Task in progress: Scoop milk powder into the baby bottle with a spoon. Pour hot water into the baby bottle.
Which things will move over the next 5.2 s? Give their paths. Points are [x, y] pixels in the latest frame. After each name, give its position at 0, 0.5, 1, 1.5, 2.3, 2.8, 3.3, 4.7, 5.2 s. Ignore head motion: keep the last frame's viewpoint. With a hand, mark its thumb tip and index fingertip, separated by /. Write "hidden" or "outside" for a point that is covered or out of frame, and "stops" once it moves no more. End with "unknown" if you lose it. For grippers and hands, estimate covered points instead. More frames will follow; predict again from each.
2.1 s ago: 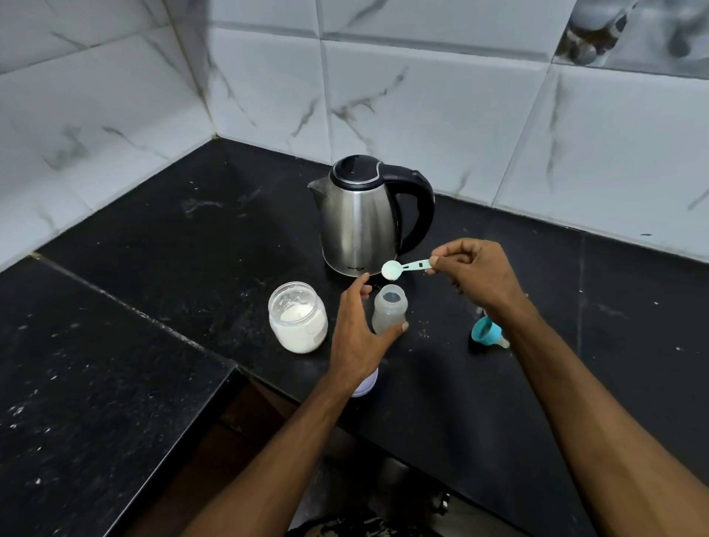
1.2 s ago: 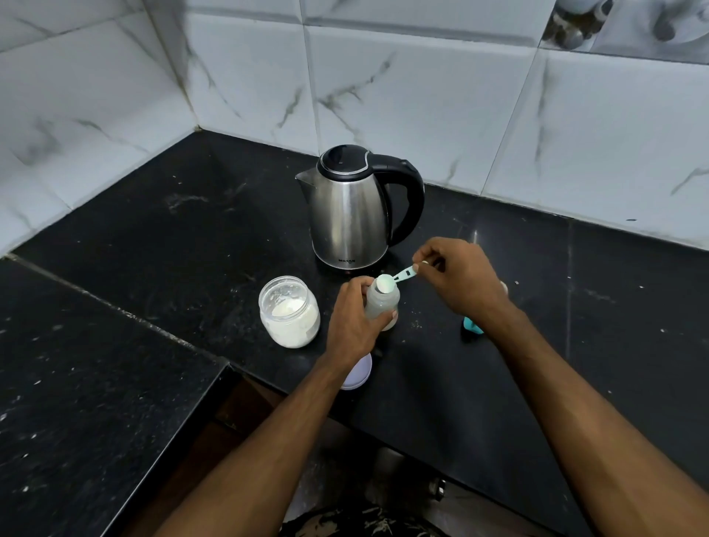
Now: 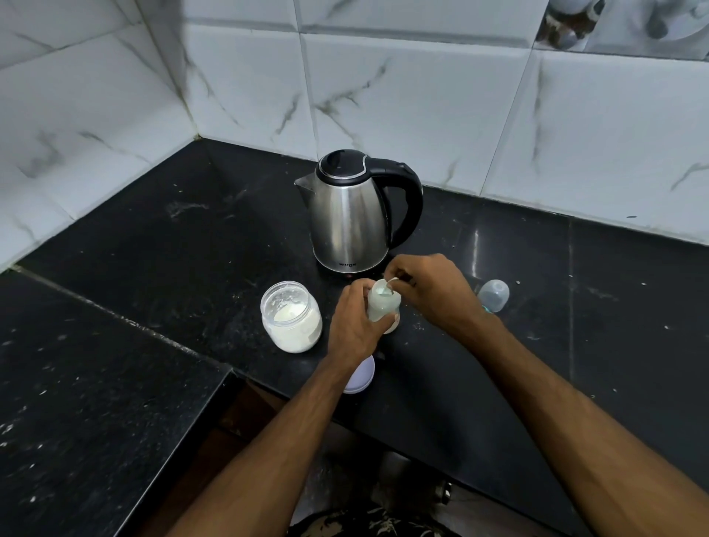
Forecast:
mint green measuring spoon: [389, 283] [389, 283] [386, 284] [391, 283] [329, 278] [288, 307] hidden [281, 319] [281, 319]
left hand: [398, 314]/[379, 288] [399, 314]/[378, 288] [397, 315]/[378, 288] [398, 315]/[378, 290] [379, 352]/[350, 311] [363, 352]/[342, 328] [367, 350]/[342, 321] [399, 311]/[383, 285] [397, 311]/[386, 284]
right hand: [390, 280]/[388, 275] [390, 283]/[387, 279] [387, 284]/[384, 278] [399, 272]/[399, 267] [345, 256]/[350, 255] [291, 292]/[291, 292] [291, 292]/[290, 298] [392, 168]/[403, 193] [390, 162]/[405, 201]

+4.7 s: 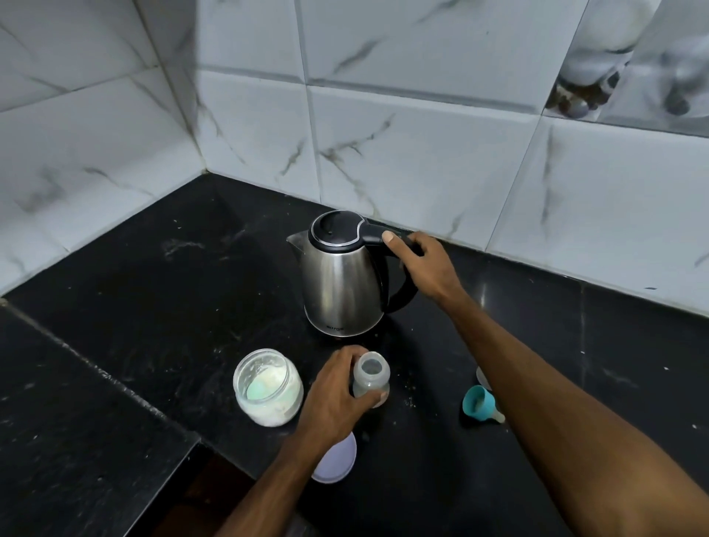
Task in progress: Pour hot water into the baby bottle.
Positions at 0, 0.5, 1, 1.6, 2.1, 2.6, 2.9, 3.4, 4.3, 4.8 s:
steel electric kettle: [345, 277] [343, 277] [372, 277] [441, 293] [462, 319] [467, 331] stops
right hand: [387, 234]/[398, 258] [385, 227]/[400, 267] [432, 207]/[442, 258] [492, 202]/[522, 248] [467, 237]/[541, 259] [438, 261]/[522, 264] [429, 267]/[514, 274] [421, 277]/[507, 277] [408, 282]/[491, 281] [413, 278]/[498, 275]

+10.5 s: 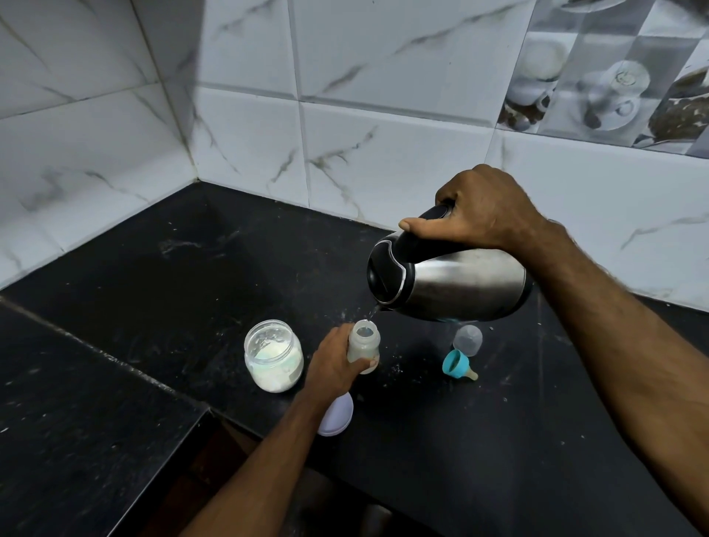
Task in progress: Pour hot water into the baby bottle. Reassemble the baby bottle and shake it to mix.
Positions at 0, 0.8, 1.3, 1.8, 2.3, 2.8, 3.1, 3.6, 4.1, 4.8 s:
steel electric kettle: [449, 278] [447, 285] [445, 283] [443, 287] [417, 258] [342, 259] [328, 269] stops
right hand: [404, 224]/[468, 220] [402, 231]/[465, 230] [401, 232]/[465, 228] [407, 224]/[470, 228] [426, 172]/[478, 203] [376, 191]/[405, 233] [362, 205]/[384, 245] [372, 210]/[385, 250] [423, 232]/[411, 242] [432, 368]/[441, 345]

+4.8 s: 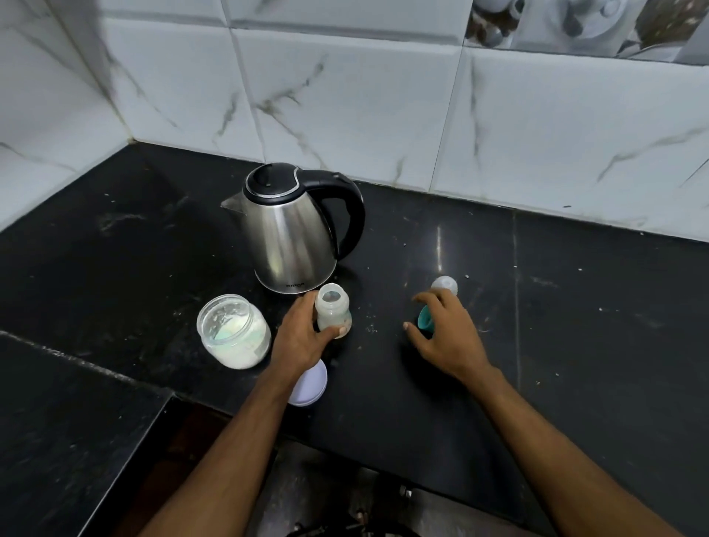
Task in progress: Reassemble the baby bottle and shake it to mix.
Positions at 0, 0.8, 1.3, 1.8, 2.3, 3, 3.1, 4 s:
teal bottle ring with nipple: [425, 319] [352, 288] [324, 296] [328, 294] stops
right hand: [406, 325]/[414, 300] [348, 313]/[340, 274] [330, 312]/[313, 291] [332, 309]/[307, 282] [334, 307]/[321, 270] [332, 313]/[325, 281] [328, 314]/[330, 282] [334, 312]/[324, 282]

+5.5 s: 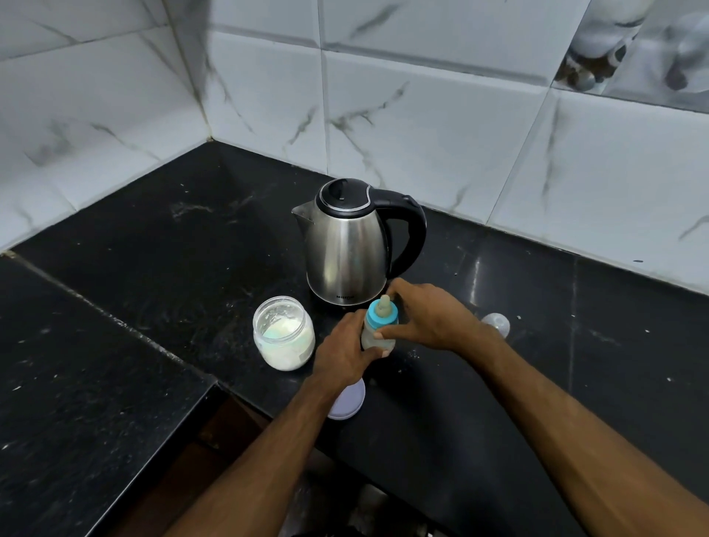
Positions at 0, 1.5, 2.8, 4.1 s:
clear plastic bottle cap: [495, 326] [495, 326] [497, 323] [381, 303]
right hand: [377, 334]/[384, 297] [366, 327]/[383, 305] [482, 330]/[490, 305] [365, 330]/[383, 285]

